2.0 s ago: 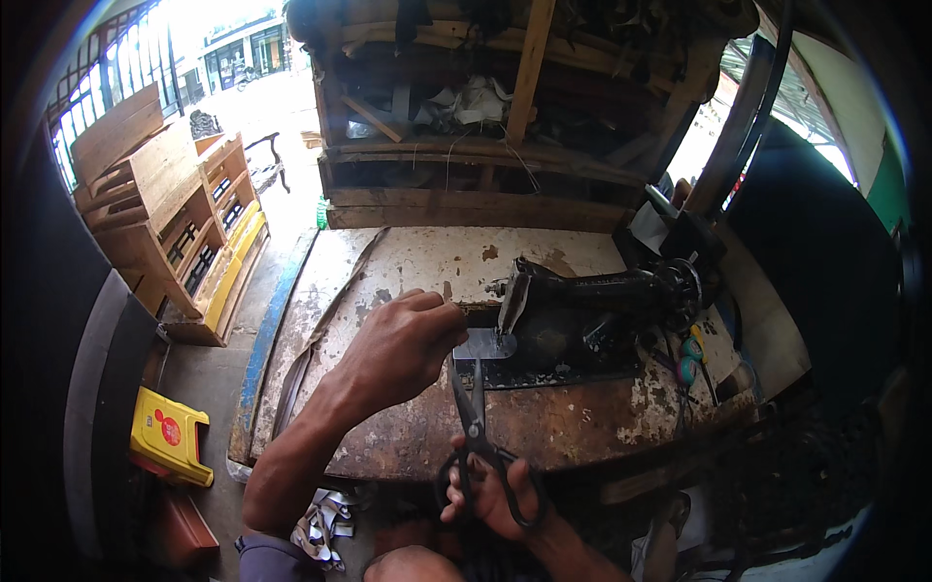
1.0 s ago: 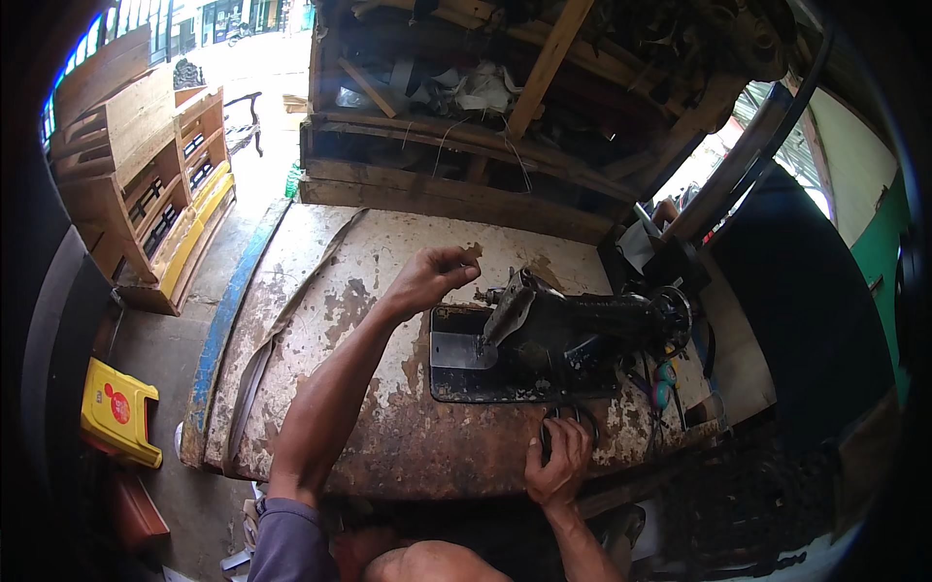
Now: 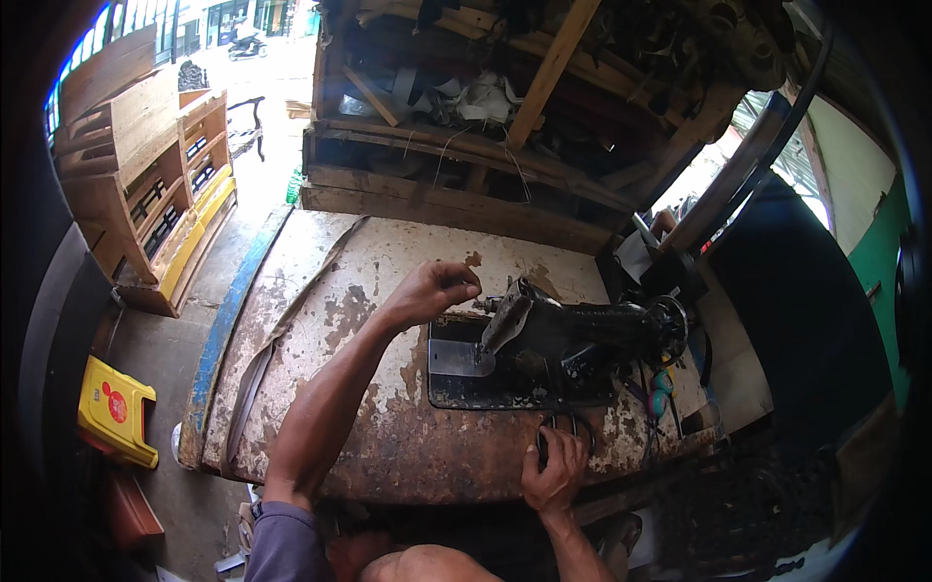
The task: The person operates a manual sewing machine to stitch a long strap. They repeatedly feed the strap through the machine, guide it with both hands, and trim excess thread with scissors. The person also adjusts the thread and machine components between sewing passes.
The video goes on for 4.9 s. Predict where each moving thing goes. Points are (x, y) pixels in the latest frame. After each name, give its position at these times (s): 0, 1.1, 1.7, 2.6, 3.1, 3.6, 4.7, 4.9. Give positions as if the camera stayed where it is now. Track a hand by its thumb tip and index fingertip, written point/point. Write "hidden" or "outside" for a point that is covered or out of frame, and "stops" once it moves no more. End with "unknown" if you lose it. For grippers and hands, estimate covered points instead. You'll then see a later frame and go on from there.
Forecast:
thin sewing thread: (482, 294) (461, 294) (448, 311) (459, 511) (469, 412) (474, 349) stops
left hand: (477, 293)/(477, 291) (453, 290)/(450, 295) (449, 289)/(449, 297) outside (438, 560)/(453, 544) (468, 354)/(463, 353) stops
right hand: (533, 450)/(546, 429) (535, 449)/(545, 429) (433, 327)/(479, 292) (434, 416)/(437, 393) (446, 424)/(445, 401) (673, 281)/(673, 287) (505, 459)/(506, 436) (504, 459)/(506, 437)

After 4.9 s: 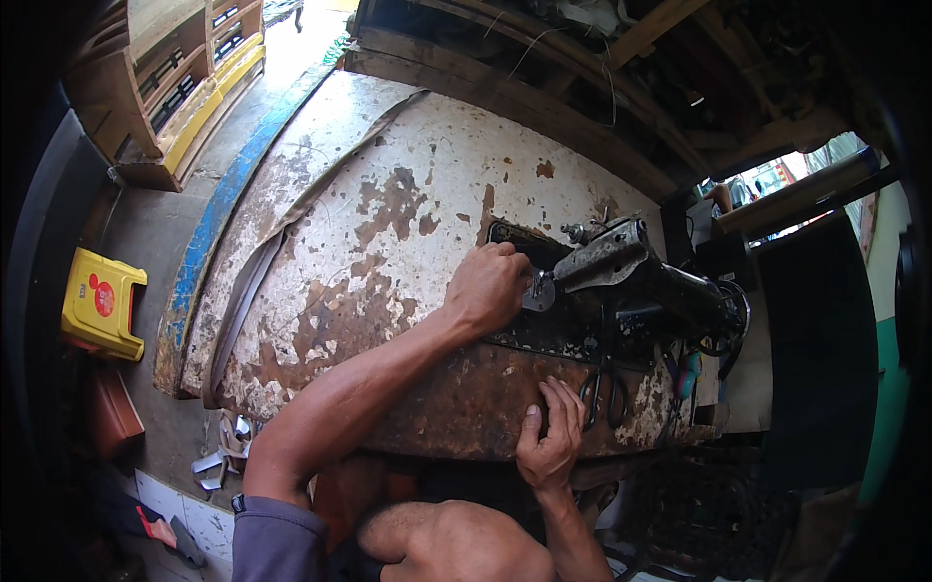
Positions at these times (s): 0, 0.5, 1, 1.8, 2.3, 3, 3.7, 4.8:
left hand: (526, 281)/(522, 274) (526, 281)/(522, 273) (527, 281)/(523, 274) (532, 289)/(529, 280) (526, 331)/(542, 320) (522, 343)/(531, 334) (521, 347)/(528, 345) (526, 326)/(537, 291)

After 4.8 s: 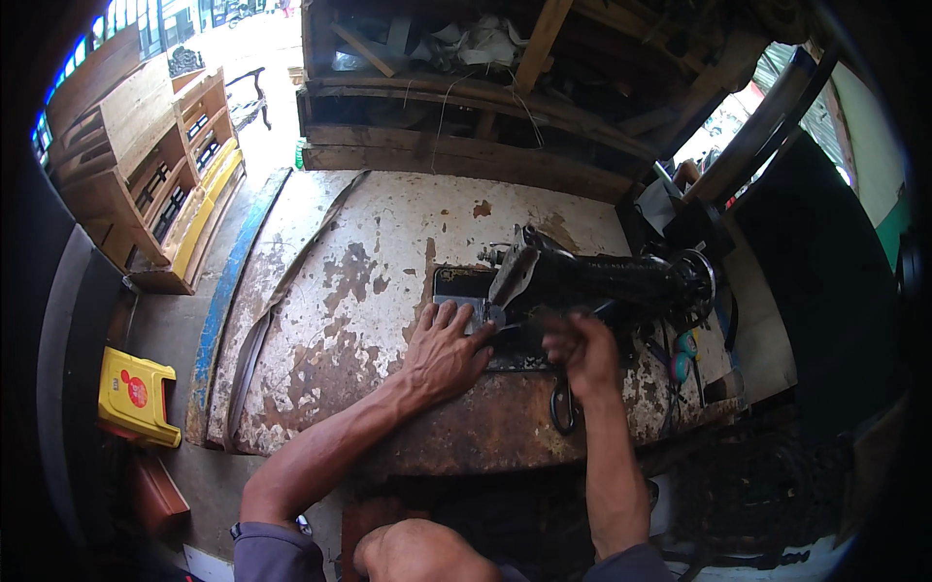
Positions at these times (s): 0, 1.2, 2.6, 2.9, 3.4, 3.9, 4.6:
long brown strap: (272, 303) (429, 369) (476, 361) (474, 361) (479, 363) (479, 372) (474, 372)
left hand: (489, 351)/(492, 318) (435, 343)/(427, 324) (484, 341)/(471, 283) (483, 340)/(475, 283) (483, 340)/(475, 278) (489, 341)/(465, 274) (475, 356)/(469, 323)
right hand: (572, 315)/(564, 309) (452, 501)/(443, 498) (518, 415)/(511, 407) (516, 253)/(503, 249) (528, 321)/(511, 330) (487, 414)/(493, 406) (478, 426)/(482, 417)

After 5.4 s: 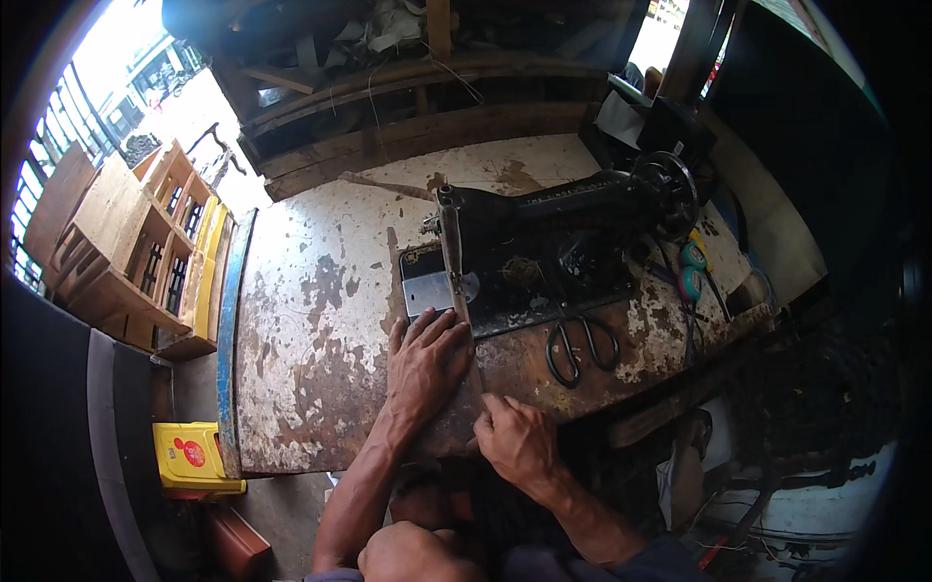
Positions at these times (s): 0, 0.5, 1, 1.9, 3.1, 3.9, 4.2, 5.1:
long brown strap: (470, 342) (470, 336) (470, 329) (469, 334) (490, 338) (476, 346) (473, 343) (469, 323)
left hand: (468, 352)/(464, 327) (469, 357)/(466, 324) (472, 339)/(466, 307) (466, 321)/(459, 294) (476, 448)/(476, 430) (471, 371)/(470, 348) (476, 376)/(472, 351) (482, 379)/(476, 343)
right hand: (485, 415)/(486, 402) (490, 407)/(492, 399) (491, 387)/(492, 375) (472, 377)/(480, 358) (524, 426)/(526, 400) (507, 453)/(501, 431) (500, 458)/(499, 436) (504, 444)/(504, 422)

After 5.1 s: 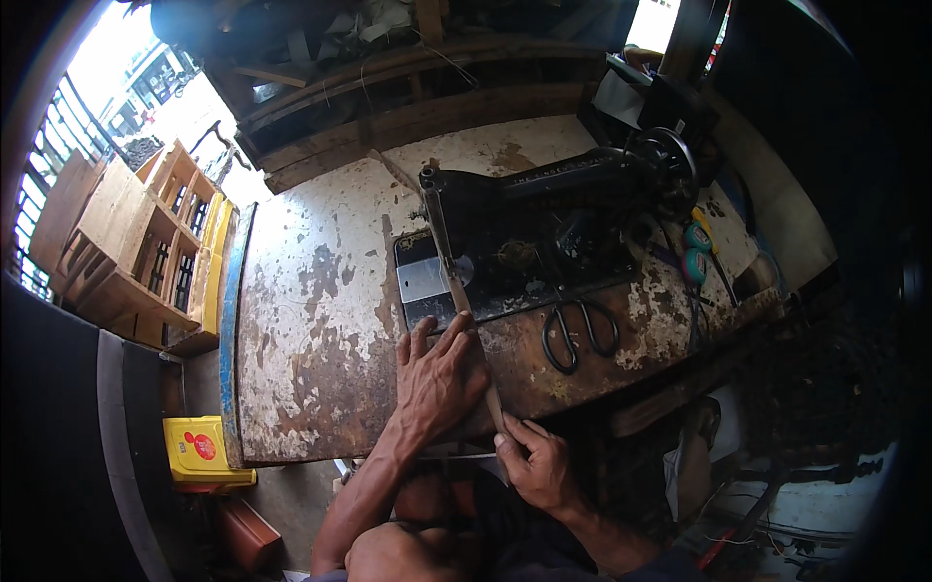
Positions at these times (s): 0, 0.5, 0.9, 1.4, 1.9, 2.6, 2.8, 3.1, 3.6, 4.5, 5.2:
long brown strap: (465, 313) (467, 315) (473, 328) (481, 348) (476, 349) (463, 307) (460, 303) (464, 304) (466, 306) (463, 275) (454, 252)
left hand: (479, 370)/(473, 333) (475, 355)/(466, 314) (474, 339)/(465, 297) (470, 327)/(460, 288) (466, 325)/(455, 289) (470, 362)/(458, 312) (471, 365)/(460, 315) (474, 366)/(464, 316) (479, 372)/(467, 319) (478, 345)/(467, 294) (481, 324)/(469, 278)
right hand: (500, 437)/(501, 414) (494, 410)/(498, 389) (491, 398)/(496, 382) (495, 394)/(489, 386) (502, 465)/(506, 445) (503, 256)/(502, 257) (432, 224)/(427, 200) (466, 195)/(435, 192) (440, 208)/(432, 211) (428, 186)/(433, 178) (469, 215)/(472, 194)

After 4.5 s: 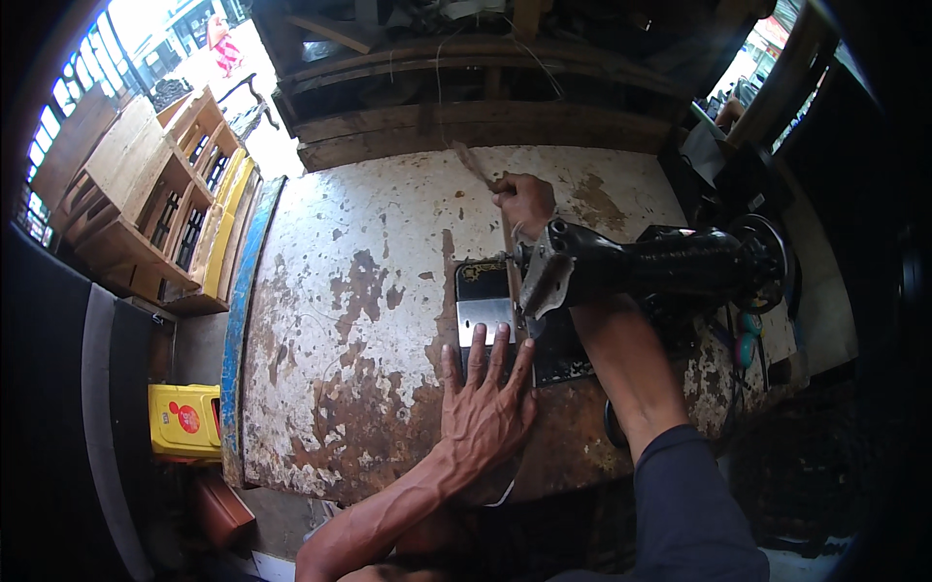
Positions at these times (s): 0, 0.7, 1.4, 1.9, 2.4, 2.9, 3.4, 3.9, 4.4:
long brown strap: (518, 313) (521, 291) (527, 330) (525, 373) (519, 392) (530, 396) (532, 409) (521, 398) (522, 388)
left hand: (528, 397)/(527, 341) (536, 376)/(532, 324) (502, 357)/(499, 334) (496, 424)/(490, 409) (430, 511)/(419, 495) (502, 557)/(511, 536) (497, 467)/(498, 448) (511, 455)/(519, 431) (515, 461)/(519, 439)
right hand: (491, 199)/(496, 190) (538, 247)/(543, 223) (540, 408)/(541, 396) (518, 488)/(513, 482) (510, 532)/(501, 525) (538, 532)/(530, 526) (529, 545)/(547, 516) (527, 535)/(529, 522) (529, 535)/(532, 524)

